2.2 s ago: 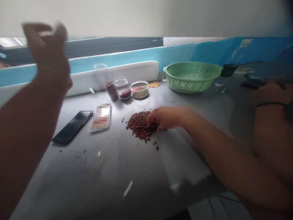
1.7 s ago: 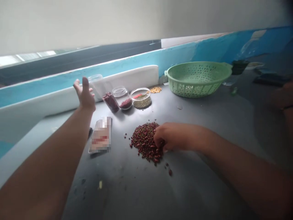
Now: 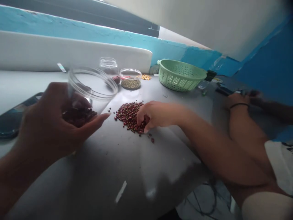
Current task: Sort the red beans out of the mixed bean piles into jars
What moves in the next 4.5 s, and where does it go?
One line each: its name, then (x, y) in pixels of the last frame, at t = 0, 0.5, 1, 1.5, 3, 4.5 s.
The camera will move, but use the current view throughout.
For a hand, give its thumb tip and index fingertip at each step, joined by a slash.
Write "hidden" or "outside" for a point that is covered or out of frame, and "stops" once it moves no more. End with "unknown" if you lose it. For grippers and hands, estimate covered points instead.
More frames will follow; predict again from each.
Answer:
tall clear plastic jar of dark red beans: hidden (101, 110) (112, 114) (98, 101) (111, 116) (111, 115)
right hand: (148, 132)/(140, 128) (146, 127)/(139, 129) (130, 103)/(128, 98) (148, 132)/(138, 130) (131, 108)/(130, 102) (126, 102)/(123, 98)

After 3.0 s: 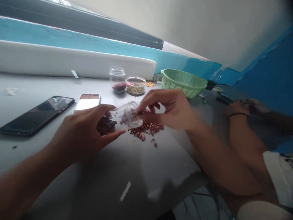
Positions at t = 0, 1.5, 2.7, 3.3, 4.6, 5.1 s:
tall clear plastic jar of dark red beans: (119, 119) (119, 118) (116, 114) (117, 115) (115, 112) (116, 113)
left hand: (122, 128)/(113, 108) (118, 125)/(111, 106) (118, 124)/(110, 103) (116, 123)/(107, 107) (114, 120)/(104, 101) (115, 122)/(107, 105)
right hand: (139, 112)/(138, 107) (135, 107)/(132, 103) (143, 131)/(136, 133) (143, 116)/(137, 114) (138, 132)/(132, 127) (139, 127)/(133, 130)

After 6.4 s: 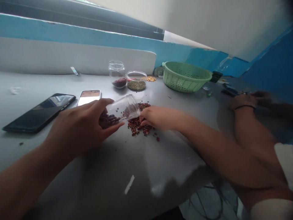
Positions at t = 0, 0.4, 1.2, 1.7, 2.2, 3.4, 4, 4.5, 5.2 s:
tall clear plastic jar of dark red beans: (119, 112) (118, 112) (113, 104) (114, 107) (118, 110) (116, 107) (117, 109) stops
left hand: (117, 120)/(108, 103) (117, 118)/(109, 104) (115, 112)/(101, 96) (115, 115)/(104, 97) (117, 118)/(108, 101) (116, 117)/(105, 97) (116, 118)/(106, 101) (116, 116)/(104, 97) (117, 119)/(107, 103)
right hand: (143, 124)/(144, 127) (130, 102)/(129, 100) (130, 125)/(132, 130) (139, 106)/(137, 107) (132, 99)/(128, 96) (135, 120)/(130, 123) (137, 104)/(135, 104) (151, 125)/(145, 119) (148, 118)/(143, 121)

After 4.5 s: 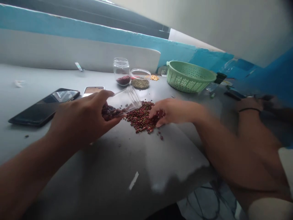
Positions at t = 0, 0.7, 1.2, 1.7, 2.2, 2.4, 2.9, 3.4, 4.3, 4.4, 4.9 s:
tall clear plastic jar of dark red beans: (120, 104) (122, 105) (122, 106) (122, 106) (124, 108) (124, 108) (124, 108) (125, 110) (124, 110) (124, 109) (123, 107)
left hand: (120, 112)/(109, 93) (121, 115)/(112, 98) (121, 115)/(112, 100) (122, 115)/(112, 99) (122, 116)/(115, 102) (123, 116)/(114, 102) (124, 117)/(115, 102) (123, 117)/(115, 102) (124, 117)/(115, 101) (123, 116)/(113, 100) (123, 115)/(111, 100)
right hand: (155, 123)/(148, 117) (152, 115)/(147, 118) (153, 116)/(146, 117) (151, 115)/(147, 116) (154, 113)/(149, 113) (159, 118)/(152, 117) (159, 119)/(153, 119) (154, 121)/(148, 122) (137, 105)/(134, 102) (143, 98)/(140, 97) (154, 118)/(146, 114)

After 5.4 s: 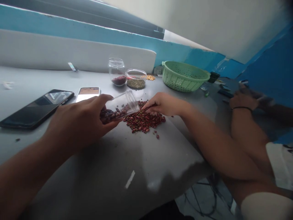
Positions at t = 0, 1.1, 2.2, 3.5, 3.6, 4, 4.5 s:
left hand: (118, 116)/(107, 102) (118, 117)/(113, 101) (116, 116)/(110, 96) stops
right hand: (148, 112)/(141, 112) (136, 107)/(129, 107) (145, 124)/(140, 116) (147, 118)/(145, 116) (147, 117)/(145, 115) (135, 122)/(137, 116) (138, 118)/(137, 118)

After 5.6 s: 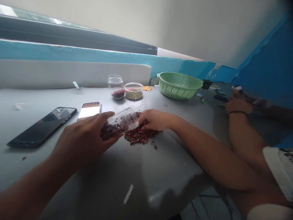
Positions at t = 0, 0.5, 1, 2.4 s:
right hand: (144, 130)/(137, 130) (142, 128)/(139, 127) (128, 119)/(125, 117) (134, 116)/(132, 114)

